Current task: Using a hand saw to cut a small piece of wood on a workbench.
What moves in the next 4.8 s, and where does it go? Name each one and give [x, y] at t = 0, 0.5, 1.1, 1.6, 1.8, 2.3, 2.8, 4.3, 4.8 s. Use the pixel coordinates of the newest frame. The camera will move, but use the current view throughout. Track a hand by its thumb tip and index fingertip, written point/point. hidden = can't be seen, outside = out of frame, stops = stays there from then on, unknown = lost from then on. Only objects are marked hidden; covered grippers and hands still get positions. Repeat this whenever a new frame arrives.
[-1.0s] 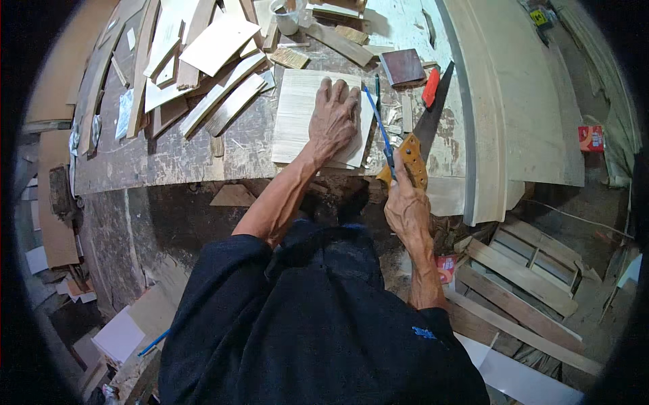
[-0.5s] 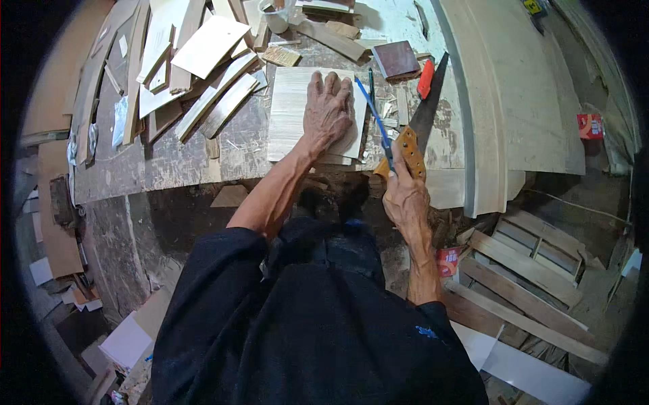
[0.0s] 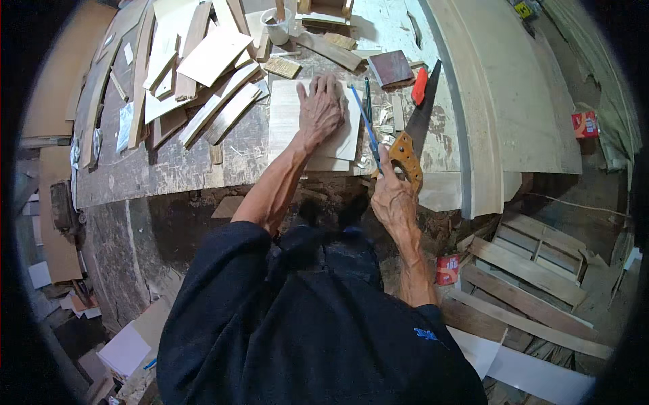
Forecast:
small blue hacksaw: [372, 139] [371, 133] [370, 126] [367, 127] [364, 119] [363, 113] [366, 113] [435, 143] [433, 149]
left hand: [344, 98]/[331, 76] [339, 108]/[343, 92] [339, 104]/[343, 89] [340, 105]/[343, 90] [339, 108]/[346, 89] [339, 109]/[345, 89] [341, 109]/[345, 91] [336, 109]/[335, 90] [336, 109]/[332, 89]
right hand: [379, 182]/[383, 146] [385, 179]/[382, 143] [384, 163]/[380, 129] [383, 162]/[376, 126] [377, 163]/[372, 131] [378, 154]/[374, 122] [378, 161]/[377, 130] [432, 161]/[438, 159] [386, 187]/[396, 169]

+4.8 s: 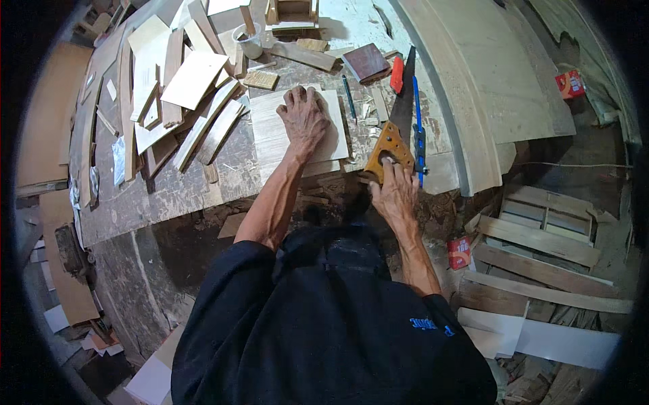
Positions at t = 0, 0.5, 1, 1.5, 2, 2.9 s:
hand saw with orange wooden handle: [399, 124] [415, 116] [416, 115] [361, 175] [360, 186] [361, 201]
left hand: [319, 111]/[312, 93] [319, 109]/[312, 93] [321, 103]/[314, 92] [322, 103]/[316, 95] [320, 109]/[317, 95] [326, 97]/[312, 91]
right hand: [380, 179]/[387, 160] [398, 158]/[408, 160] [408, 171]/[415, 172] [373, 236]/[386, 215] [373, 246]/[387, 225] [372, 251]/[380, 232]

